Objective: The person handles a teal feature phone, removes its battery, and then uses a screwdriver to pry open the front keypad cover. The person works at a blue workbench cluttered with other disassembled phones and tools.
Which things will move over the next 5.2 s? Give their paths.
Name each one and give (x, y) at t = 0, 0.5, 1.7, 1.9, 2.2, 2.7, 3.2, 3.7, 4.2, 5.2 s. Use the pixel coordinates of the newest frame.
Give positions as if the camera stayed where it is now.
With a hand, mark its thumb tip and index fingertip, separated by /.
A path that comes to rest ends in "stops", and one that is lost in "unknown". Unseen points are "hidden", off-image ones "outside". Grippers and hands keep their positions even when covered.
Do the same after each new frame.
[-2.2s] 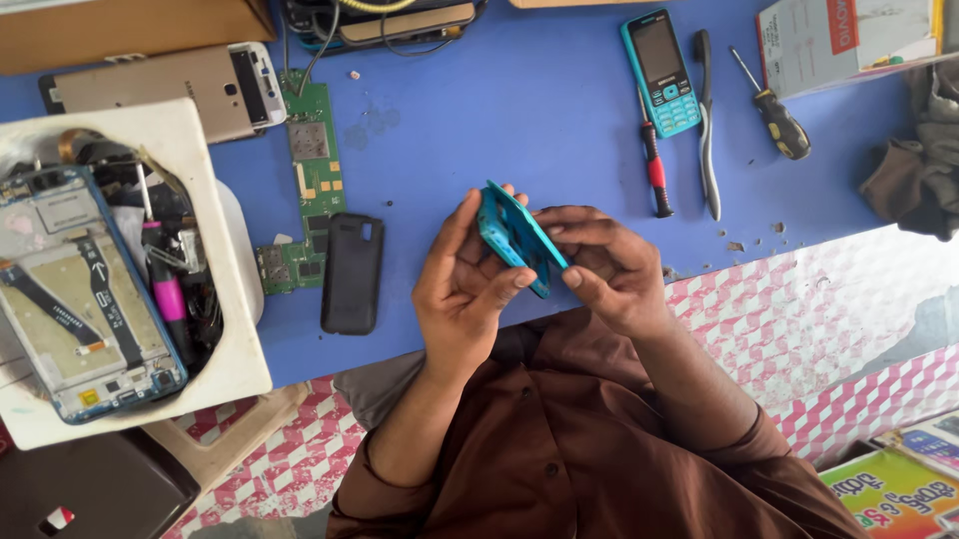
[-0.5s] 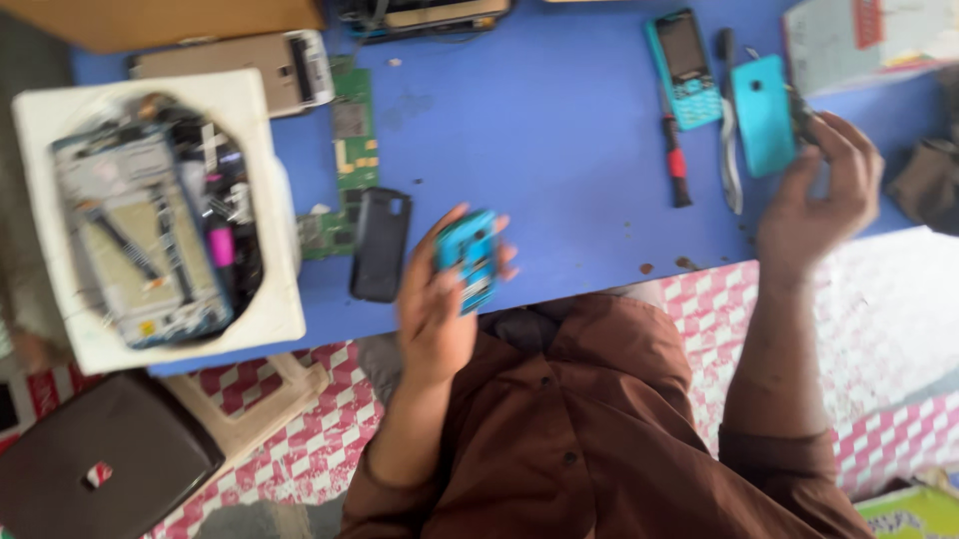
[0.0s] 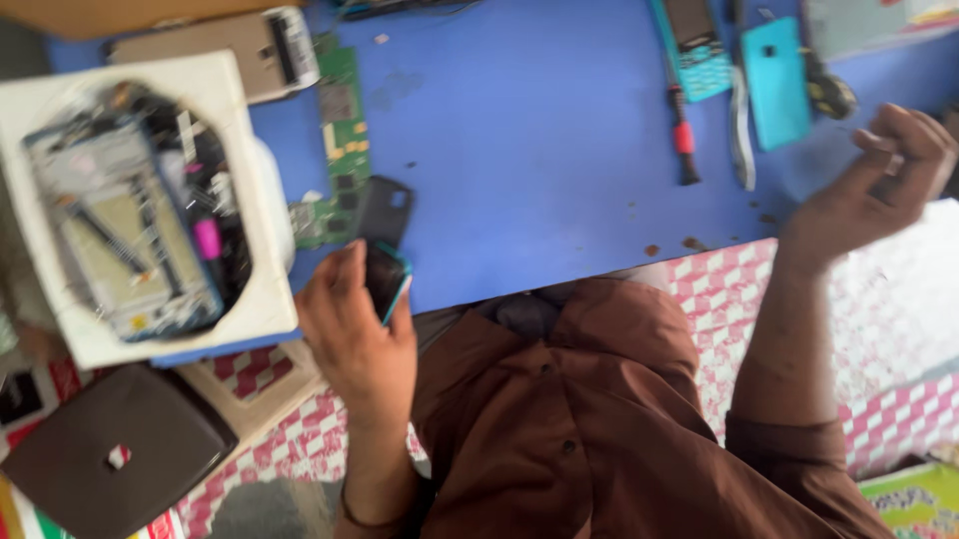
teal feature phone with black keypad face: (381, 281) (410, 281) (509, 201) (520, 194) (527, 190) (535, 191) (539, 195) (531, 192) (567, 238) (577, 225)
black phone back cover: (382, 219) (398, 235) (599, 185) (580, 173) (556, 182) (549, 193) (549, 196) (544, 193) hidden hidden
left hand: (400, 284)/(357, 245) (404, 277)/(387, 238) (500, 206)/(508, 141) (525, 211)/(500, 138) (539, 218)/(505, 141) (547, 226)/(515, 150) (551, 231)/(525, 156) (546, 223)/(524, 152) (570, 269)/(572, 203) (572, 260)/(571, 200)
right hand: (892, 139)/(887, 108) (868, 179)/(836, 175) (638, 182)/(576, 113) (596, 195)/(568, 117) (545, 240)/(551, 133) (543, 258)/(547, 148) (537, 272)/(551, 155) (533, 272)/(549, 154) (598, 251)/(563, 201) (611, 252)/(601, 204)

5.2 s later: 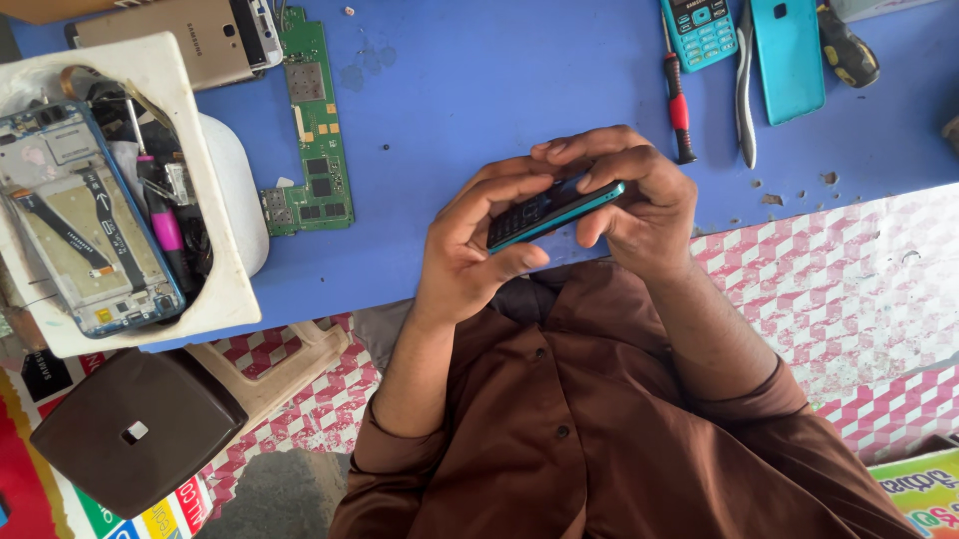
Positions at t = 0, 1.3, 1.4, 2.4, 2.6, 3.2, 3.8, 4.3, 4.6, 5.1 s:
teal feature phone with black keypad face: (553, 211) (542, 218) (540, 220) (555, 211) (555, 212) (558, 188) (566, 202) (561, 218) stops
black phone back cover: hidden (547, 228) (546, 229) (556, 223) (558, 222) (559, 206) (564, 191) (558, 209) stops
left hand: (545, 249)/(547, 184) (545, 240)/(532, 210) (542, 238)/(530, 210) (529, 239)/(524, 205) (525, 239)/(522, 212) (501, 206)/(492, 169) (530, 235)/(513, 186) (531, 236)/(522, 198) (530, 234)/(524, 209) (532, 237)/(524, 211)
right hand: (588, 241)/(583, 187) (571, 226)/(575, 200) (565, 235)/(573, 202) (564, 232)/(571, 201) (559, 235)/(569, 201) (574, 206)/(583, 164) (586, 225)/(574, 173) (558, 245)/(568, 205) (565, 252)/(571, 215) (571, 251)/(573, 211)

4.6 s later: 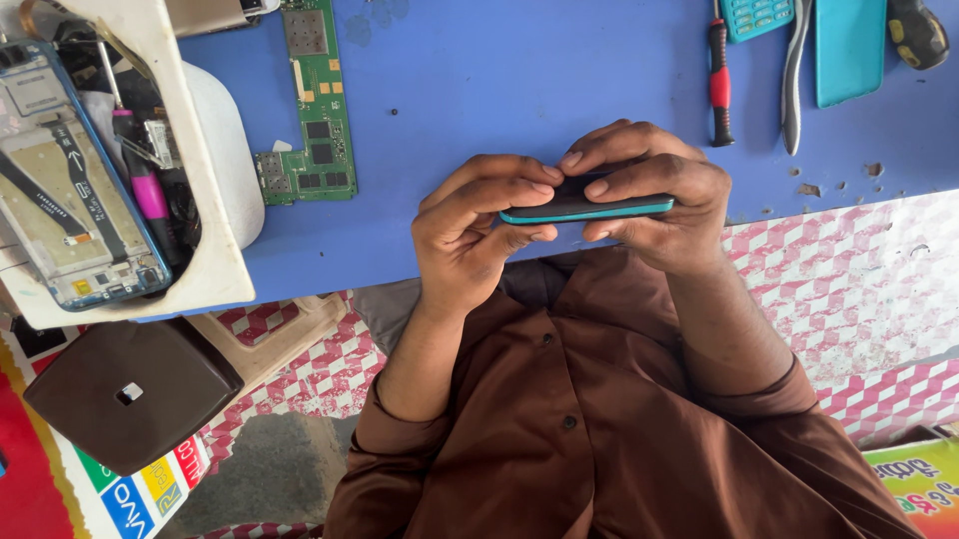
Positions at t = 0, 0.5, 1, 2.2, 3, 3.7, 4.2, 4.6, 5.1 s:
teal feature phone with black keypad face: (586, 208) (586, 206) (573, 205) (552, 191) (623, 180) (599, 157) (577, 134) (558, 122) (568, 139)
black phone back cover: (581, 198) (583, 195) (571, 194) (554, 176) (619, 167) (604, 170) (582, 147) (563, 135) (570, 153)
left hand: (547, 216)/(543, 189) (550, 220)/(543, 192) (540, 225)/(526, 186) (502, 185)/(504, 136) (562, 220)/(544, 155) (581, 225)/(552, 156) (548, 187)/(516, 147) (526, 178)/(488, 148) (528, 177)/(497, 128)
right hand: (585, 239)/(595, 199) (592, 239)/(598, 194) (607, 241)/(600, 194) (615, 246)/(612, 198) (718, 163)/(678, 138) (682, 137)/(673, 65) (781, 132)/(691, 61) (731, 145)/(687, 58) (634, 161)/(646, 94)

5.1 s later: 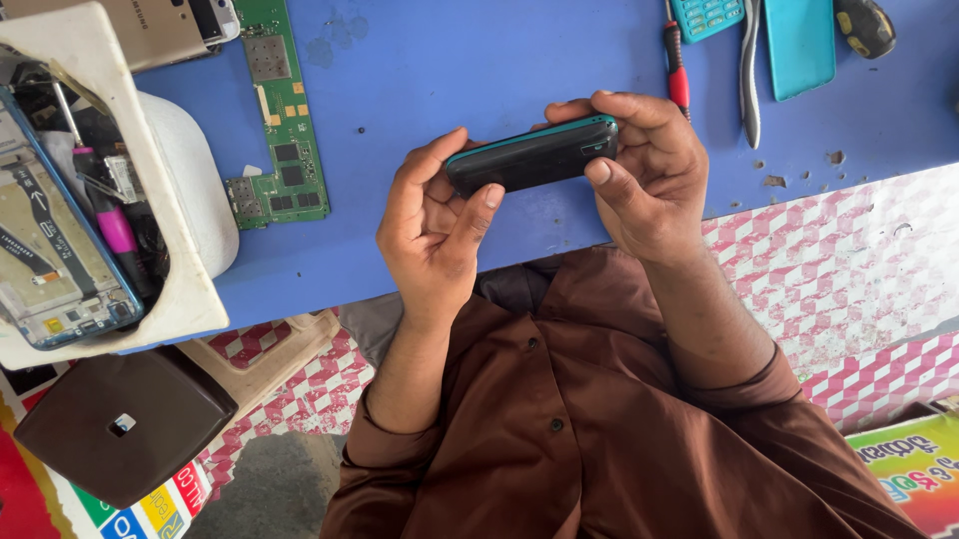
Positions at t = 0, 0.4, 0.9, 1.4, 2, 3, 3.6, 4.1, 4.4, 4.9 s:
teal feature phone with black keypad face: (530, 148) (532, 145) (546, 167) (537, 161) (535, 163) (533, 167) (535, 162) (508, 207) (385, 232) (234, 218)
black phone back cover: (533, 162) (536, 158) (552, 177) hidden hidden (535, 177) (549, 172) hidden hidden hidden
left hand: (495, 187)/(461, 142) (498, 186)/(471, 132) (513, 203)/(497, 179) (511, 191)/(493, 178) (508, 185)/(485, 164) (503, 185)/(488, 148) (518, 204)/(510, 158) (524, 232)/(522, 181) (453, 242)/(412, 201) (312, 217)/(255, 197)
right hand: (596, 166)/(601, 101) (603, 153)/(604, 95) (607, 156)/(599, 101) (597, 163)/(588, 109) (597, 171)/(590, 122) (592, 185)/(589, 141) (624, 164)/(615, 125) (617, 187)/(604, 141) (619, 160)/(594, 107) (547, 160)/(539, 139)

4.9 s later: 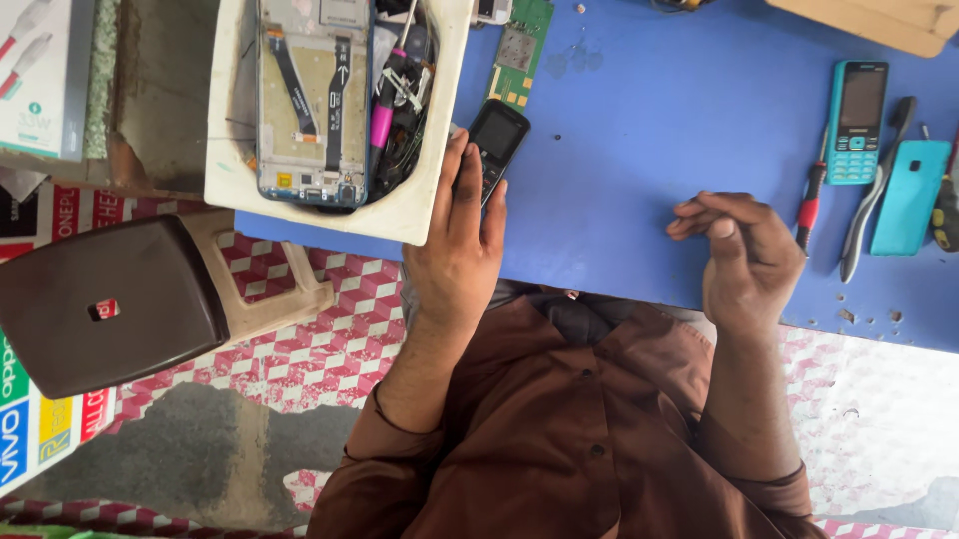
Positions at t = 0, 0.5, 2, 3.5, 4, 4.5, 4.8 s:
pink and black screwdriver: (387, 105) (387, 105) (387, 105) (314, 149) (576, 231) (668, 229) (696, 182)
left hand: (501, 184)/(473, 147) (514, 185)/(487, 155) (491, 281)/(492, 273) (331, 173)/(336, 181) (576, 252)/(577, 229) (604, 273)/(572, 263) (379, 190)/(262, 151)
right hand: (720, 218)/(706, 202) (697, 207)/(690, 188) (699, 176)/(691, 170) (675, 185)/(670, 181) (642, 270)/(664, 191) (670, 224)/(668, 210) (689, 186)/(687, 172)

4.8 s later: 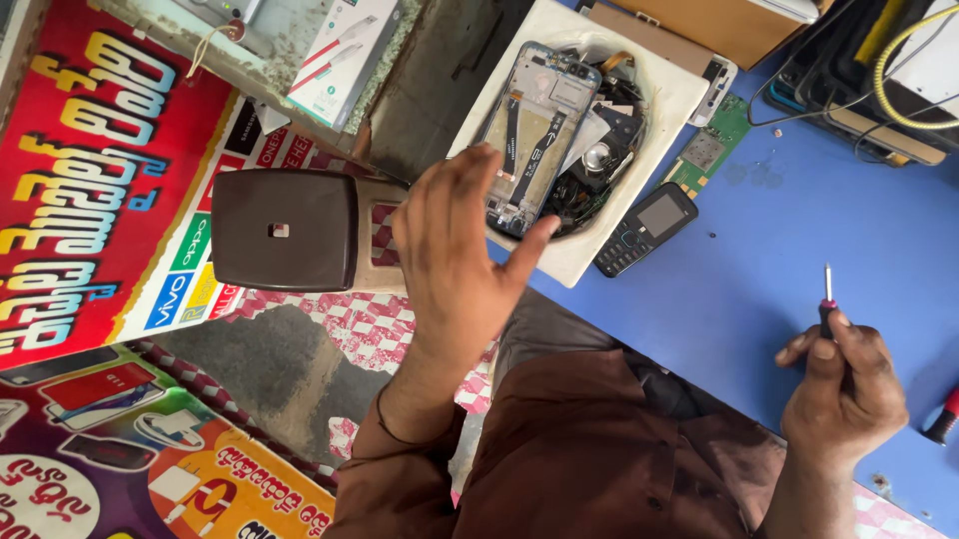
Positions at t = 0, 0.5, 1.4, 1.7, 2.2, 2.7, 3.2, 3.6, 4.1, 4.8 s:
pink and black screwdriver: (833, 338) (821, 321) (824, 330) (819, 322) (807, 333) (803, 326) (815, 337) (832, 355) (828, 373) (941, 418)
blue smartphone frame with flex cables: (536, 138) (513, 121) (514, 104) (531, 121) (578, 126) (579, 117) (602, 118) (607, 125) stops
left hand: (558, 221)/(491, 154) (477, 185)/(436, 133) (469, 179)/(453, 145) (472, 179)/(460, 150) (518, 191)/(497, 159) (550, 213)/(522, 169) (569, 211)/(529, 163) (549, 327)/(542, 313) (731, 347)/(741, 317) (731, 327)/(743, 299)
right hand: (823, 340)/(828, 325) (816, 324)/(811, 314) (820, 333)/(807, 320) (820, 333)/(811, 312) (803, 348)/(812, 320) (781, 346)/(807, 305) (812, 351)/(809, 320) (856, 384)/(830, 332) (820, 374)/(814, 352) (924, 416)/(944, 397)

